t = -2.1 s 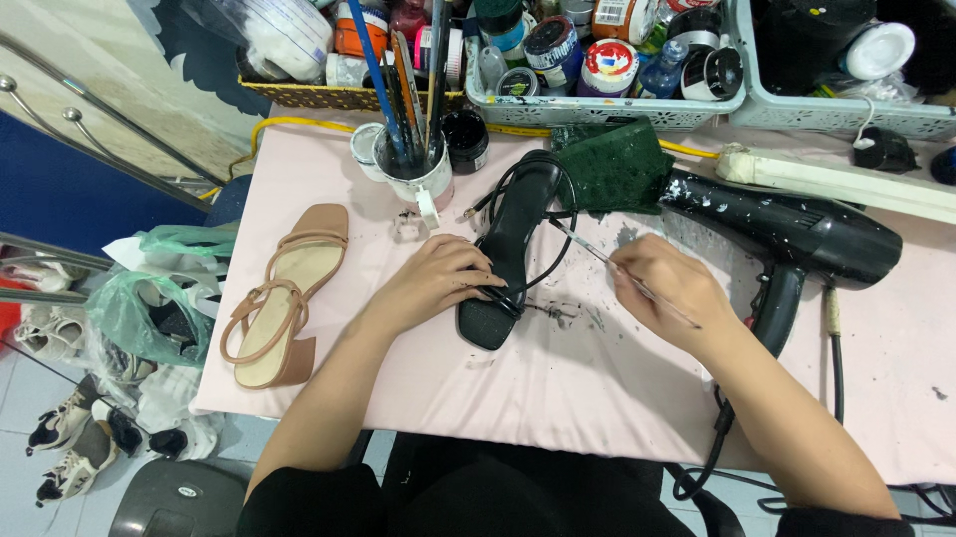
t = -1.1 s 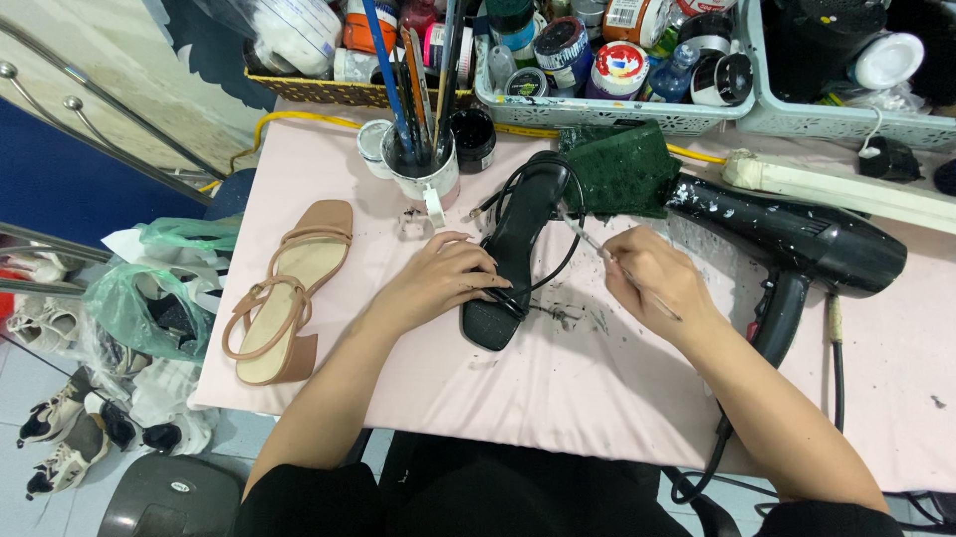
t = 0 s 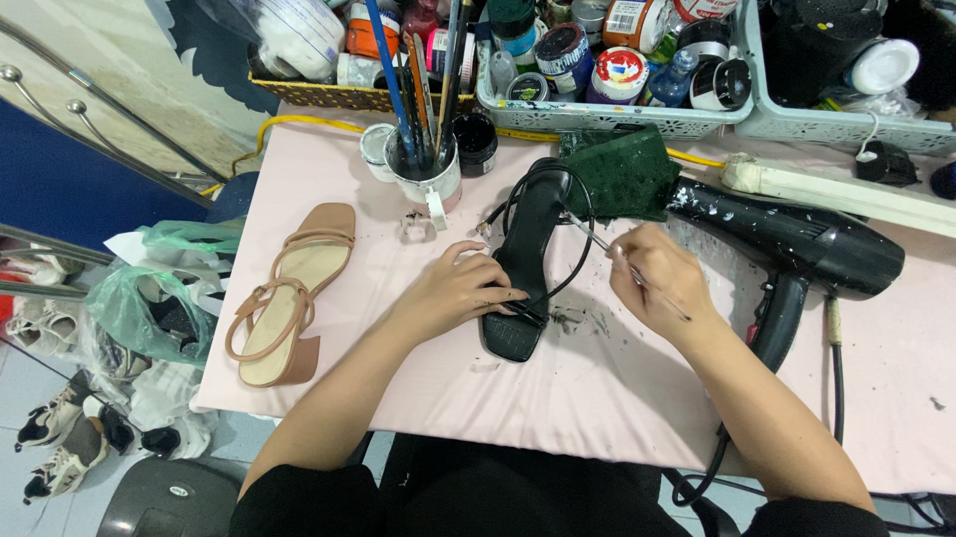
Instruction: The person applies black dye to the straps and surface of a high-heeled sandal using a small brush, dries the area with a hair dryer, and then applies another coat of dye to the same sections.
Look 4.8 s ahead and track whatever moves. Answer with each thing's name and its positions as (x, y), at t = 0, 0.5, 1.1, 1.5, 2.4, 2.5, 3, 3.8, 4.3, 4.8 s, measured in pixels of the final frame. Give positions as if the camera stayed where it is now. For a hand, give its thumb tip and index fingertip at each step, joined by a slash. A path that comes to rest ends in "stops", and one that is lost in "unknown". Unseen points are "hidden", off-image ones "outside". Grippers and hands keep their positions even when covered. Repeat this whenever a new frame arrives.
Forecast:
small thin paintbrush: (626, 265) (624, 255) (634, 261) (633, 253) (626, 265) (613, 271) (612, 290) (620, 272) (633, 274) (768, 264)
right hand: (613, 257)/(637, 264) (614, 247)/(636, 255) (619, 247)/(639, 255) (621, 237)/(639, 244) (610, 251)/(632, 257) (606, 256)/(626, 263) (604, 275)/(625, 283) (620, 257)/(639, 269) (628, 253)/(647, 269) (770, 243)/(777, 265)

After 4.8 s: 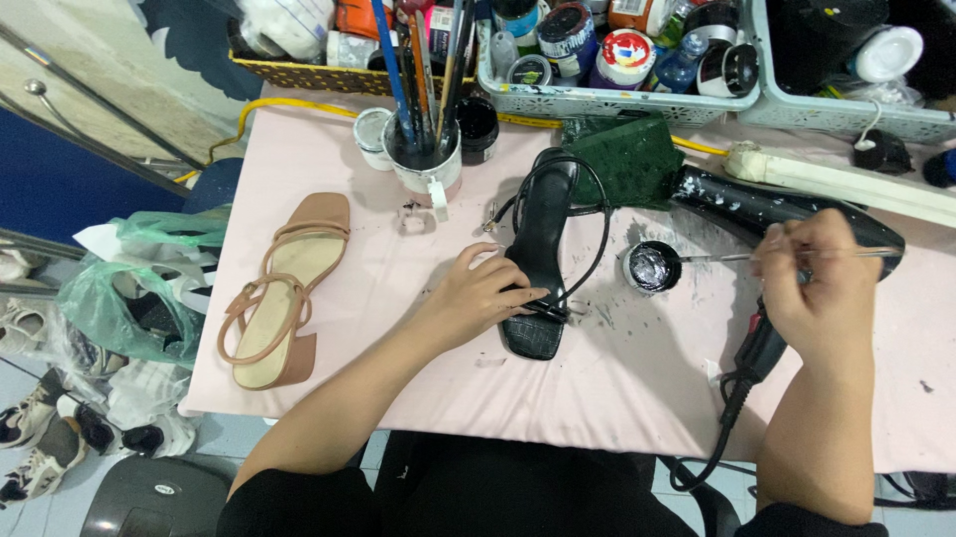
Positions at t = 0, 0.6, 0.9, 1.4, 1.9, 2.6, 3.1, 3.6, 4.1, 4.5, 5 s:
small thin paintbrush: (777, 255) (716, 253) (714, 256) (748, 237) (633, 231) (630, 258) (613, 254) (652, 258) (657, 246) (662, 267) (662, 267)
small cup of black dye: (651, 267) (631, 227) stops
black hair dryer: (790, 228) (790, 228) (790, 228) (790, 228) (790, 228) (790, 228) (790, 228) (790, 228) (790, 228) (795, 235) (834, 197)
right hand: (779, 233)/(786, 255) (698, 250)/(712, 245) (693, 248)/(706, 247) (772, 240)/(765, 246) (643, 242)/(660, 243) (623, 262)/(640, 260) (604, 254)/(616, 254) (652, 253)/(665, 253) (684, 275)/(667, 248) (756, 294)/(821, 290) (782, 297)/(822, 271)

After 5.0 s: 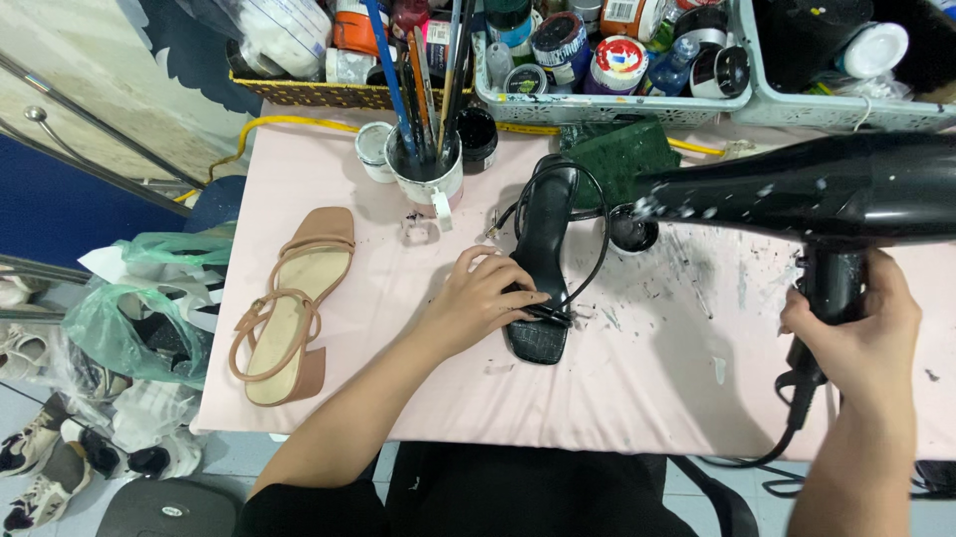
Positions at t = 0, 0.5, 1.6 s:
black hair dryer: (834, 194) (789, 183) (796, 200)
right hand: (788, 294)/(826, 267) (790, 264)/(797, 239) (788, 269)/(799, 244)

